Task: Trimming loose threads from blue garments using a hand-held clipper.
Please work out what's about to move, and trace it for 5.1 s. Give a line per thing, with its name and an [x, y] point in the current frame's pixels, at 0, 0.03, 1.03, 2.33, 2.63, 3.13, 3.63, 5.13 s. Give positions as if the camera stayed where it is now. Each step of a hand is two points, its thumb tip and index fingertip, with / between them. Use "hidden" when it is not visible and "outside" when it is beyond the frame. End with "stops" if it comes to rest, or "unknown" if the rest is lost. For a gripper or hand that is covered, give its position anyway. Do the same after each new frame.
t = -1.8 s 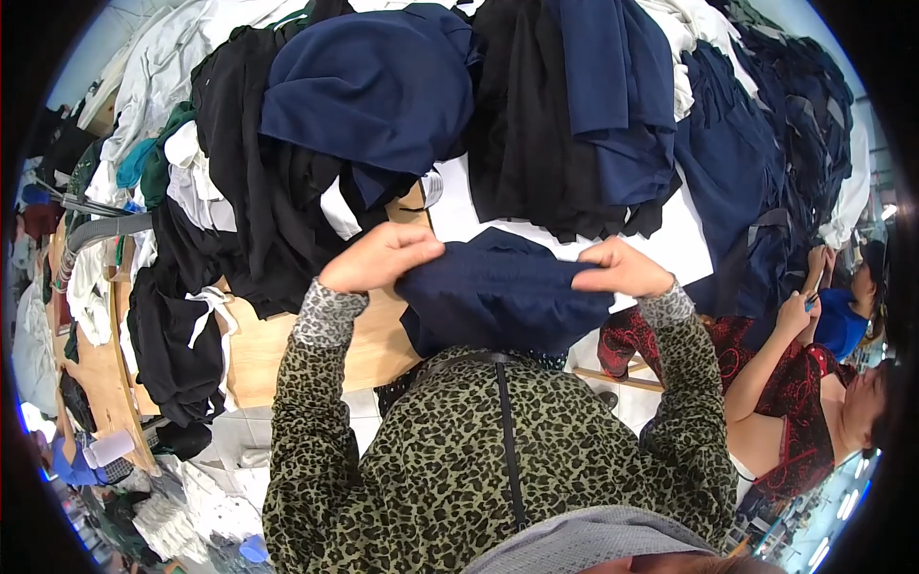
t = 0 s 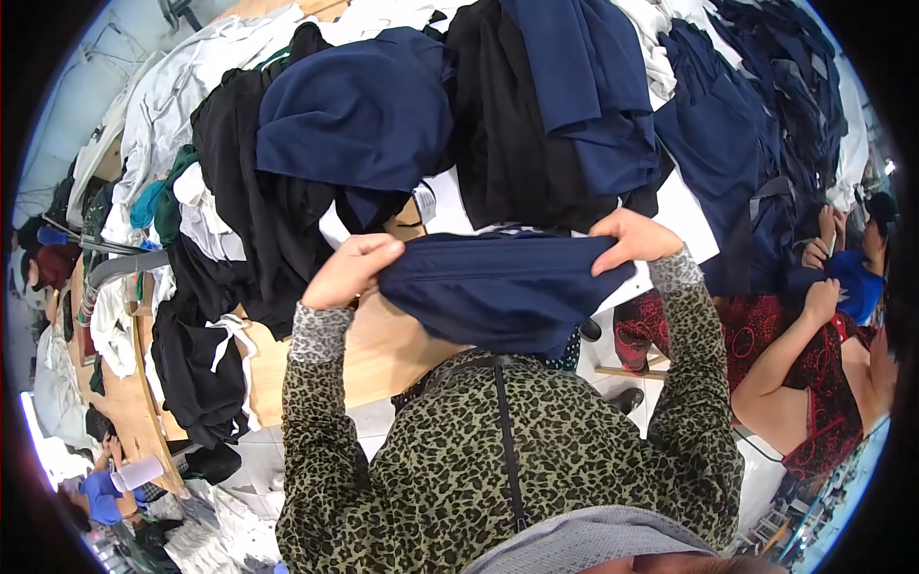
navy blue drawstring pants: [498, 288] [498, 288] [503, 297] [512, 304] [510, 305] [510, 306] [507, 305] [501, 306]
left hand: [411, 247]/[405, 269] [398, 245]/[392, 268] [362, 265]/[358, 281] [470, 303]/[467, 292] [466, 306]/[467, 293] [478, 323]/[499, 310] [484, 298]/[503, 283] [486, 278]/[490, 242]
right hand: [588, 277]/[587, 266] [596, 270]/[596, 262] [616, 213]/[600, 250] [556, 304]/[542, 282] [554, 305]/[540, 285] [539, 294]/[526, 287] [529, 276]/[523, 249] [515, 289]/[505, 289]

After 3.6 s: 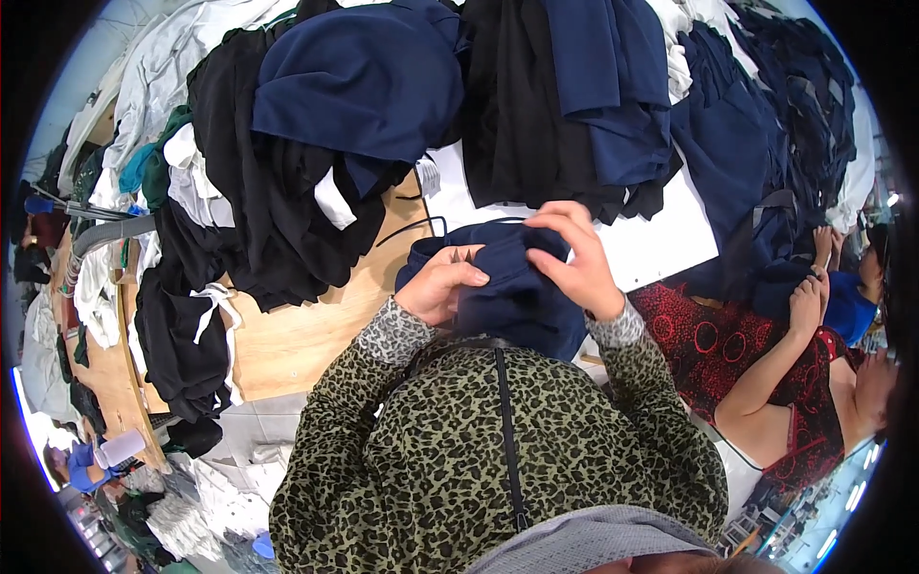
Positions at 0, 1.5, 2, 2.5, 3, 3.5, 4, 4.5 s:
metal thread clipper: hidden hidden [471, 234] [474, 241] [477, 248] [480, 255] [479, 253] hidden
left hand: [486, 281]/[506, 266] [489, 260]/[495, 221] [499, 262]/[496, 229] [507, 254]/[508, 247] [511, 255]/[503, 253] [516, 258]/[515, 257] [510, 270]/[513, 262] [511, 273]/[529, 249]
right hand: [534, 261]/[529, 232] [517, 273]/[506, 272] [532, 286]/[520, 274] [527, 273]/[522, 264] [521, 271]/[520, 259] [523, 276]/[520, 266] [525, 279]/[519, 268] [536, 285]/[528, 271]

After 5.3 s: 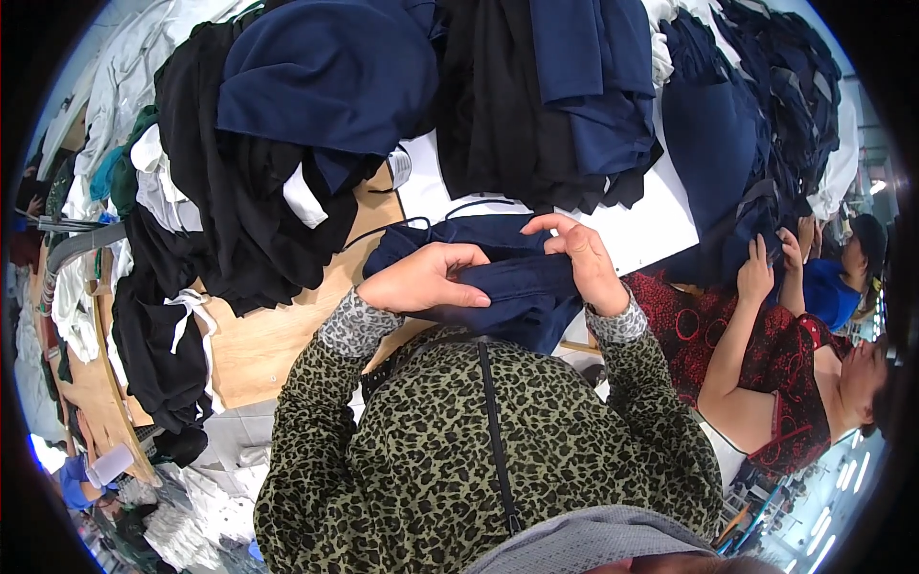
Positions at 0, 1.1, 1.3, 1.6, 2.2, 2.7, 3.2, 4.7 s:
navy blue drawstring pants: [503, 283] [493, 287] [495, 287] [495, 287] [493, 289] [491, 284] [484, 278] [488, 286]
left hand: [488, 301]/[492, 283] [492, 285]/[493, 281] [491, 284]/[493, 280] [490, 283]/[494, 279] [487, 286]/[489, 282] [464, 288]/[463, 274] [448, 299]/[457, 288] [461, 284]/[461, 266]
right hand: [570, 224]/[531, 235] [507, 279]/[499, 278] [510, 278]/[501, 277] [513, 278]/[502, 276] [504, 284]/[498, 285] [521, 282]/[523, 268] [536, 301]/[541, 282] [509, 273]/[508, 273]

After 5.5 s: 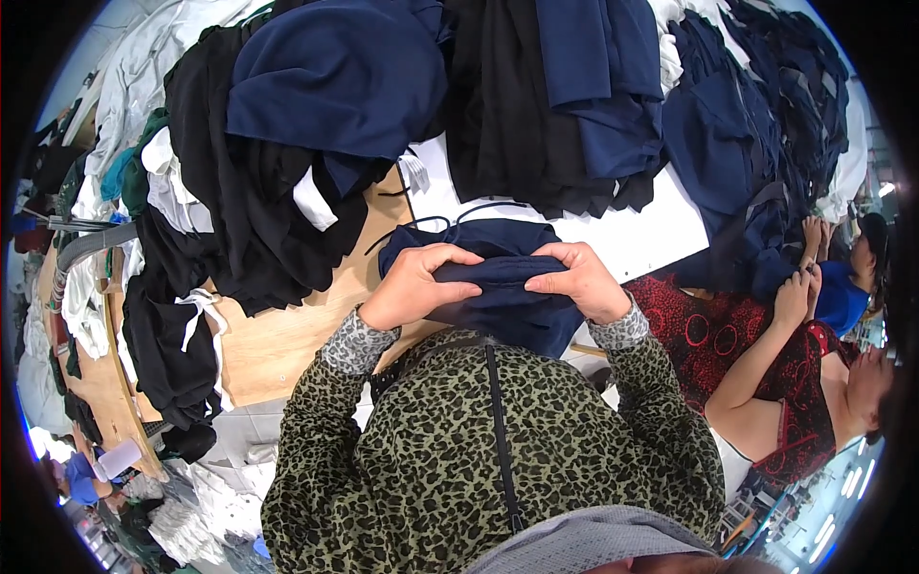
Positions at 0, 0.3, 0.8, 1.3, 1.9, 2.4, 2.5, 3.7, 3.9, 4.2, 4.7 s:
metal thread clipper: hidden hidden hidden hidden hidden hidden hidden [439, 321] [460, 298] [492, 261] [501, 259]
left hand: [477, 291]/[480, 262] [476, 292]/[480, 256] [472, 288]/[483, 264] [485, 281]/[495, 257] [491, 283]/[494, 267] [480, 259]/[479, 239] [475, 254]/[472, 232] [464, 286]/[470, 271] [472, 316]/[483, 303] [496, 289]/[492, 223] [507, 279]/[499, 237]
right hand: [529, 285]/[523, 270] [527, 282]/[517, 260] [523, 284]/[515, 259] [515, 275]/[516, 263] [509, 277]/[511, 264] [504, 265]/[508, 255] [504, 265]/[508, 255] [519, 244]/[520, 236] [526, 235]/[528, 227] [527, 246]/[532, 235] [523, 254]/[526, 240]

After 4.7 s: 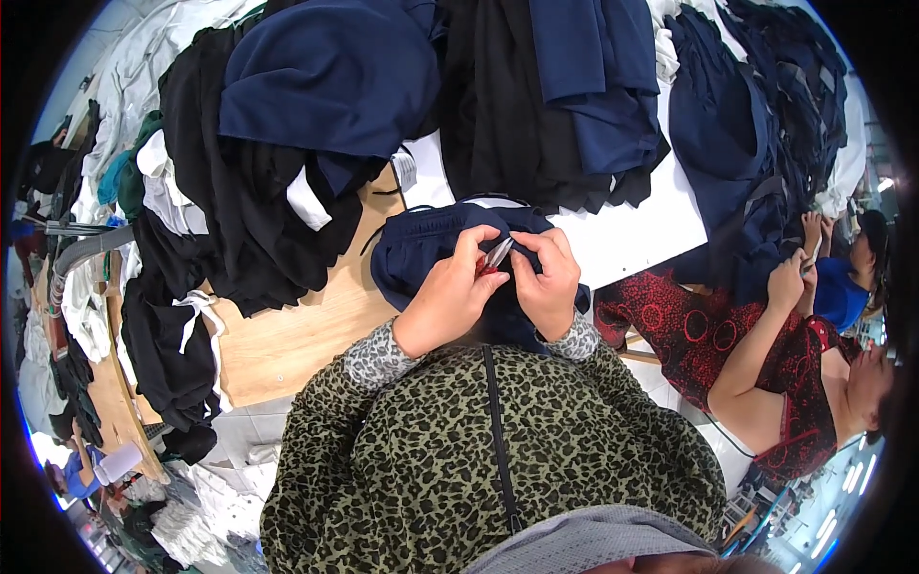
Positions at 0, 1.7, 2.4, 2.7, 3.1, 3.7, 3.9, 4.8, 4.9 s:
navy blue drawstring pants: [503, 287] [492, 281] [502, 290] [502, 290] [488, 283] [488, 279] [493, 289] [495, 253] [496, 252]
metal thread clipper: [495, 255] [460, 212] [496, 253] [495, 253] [462, 229] [457, 208] [483, 240] [497, 293] [497, 300]
left hand: [502, 276]/[493, 234] [489, 238]/[483, 210] [501, 271]/[487, 241] [501, 269]/[488, 239] [478, 251]/[470, 216] [486, 227]/[480, 209] [502, 270]/[500, 244] [481, 275]/[486, 265] [482, 284]/[488, 272]
right hand: [518, 251]/[521, 236] [509, 252]/[510, 241] [515, 250]/[520, 237] [514, 251]/[519, 238] [521, 249]/[518, 237] [531, 252]/[524, 235] [521, 275]/[513, 236] [533, 271]/[505, 278] [549, 247]/[515, 250]

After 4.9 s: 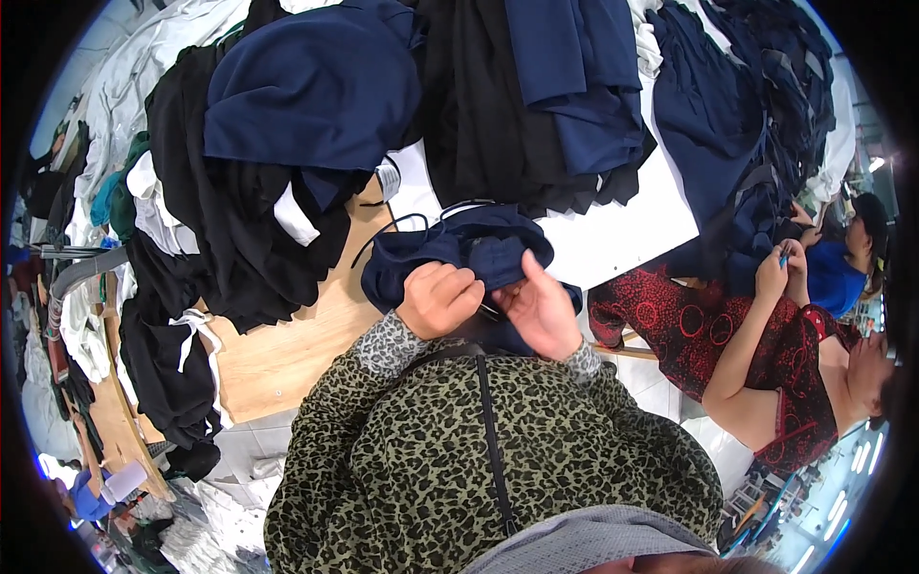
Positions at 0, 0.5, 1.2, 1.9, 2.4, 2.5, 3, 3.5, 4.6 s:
navy blue drawstring pants: [482, 261] [479, 258] [492, 281] [486, 294] [486, 299] [486, 300] [488, 303] stops
metal thread clipper: [485, 309] [482, 302] [466, 267] [452, 277] [461, 277] [462, 277] [471, 278] hidden [497, 279]
left hand: [470, 293]/[475, 282] [471, 292]/[476, 278] [496, 278]/[491, 246] [482, 282]/[480, 254] [491, 284]/[483, 262] [493, 286]/[485, 263] [492, 295]/[490, 268] [488, 291]/[496, 268] [485, 280]/[488, 266]
right hand: [535, 253]/[501, 258] [545, 243]/[516, 239] [528, 260]/[530, 246] [498, 274]/[502, 244] [498, 271]/[503, 260] [498, 271]/[504, 259] [499, 282]/[496, 264] [505, 281]/[505, 267] [499, 276]/[506, 260]

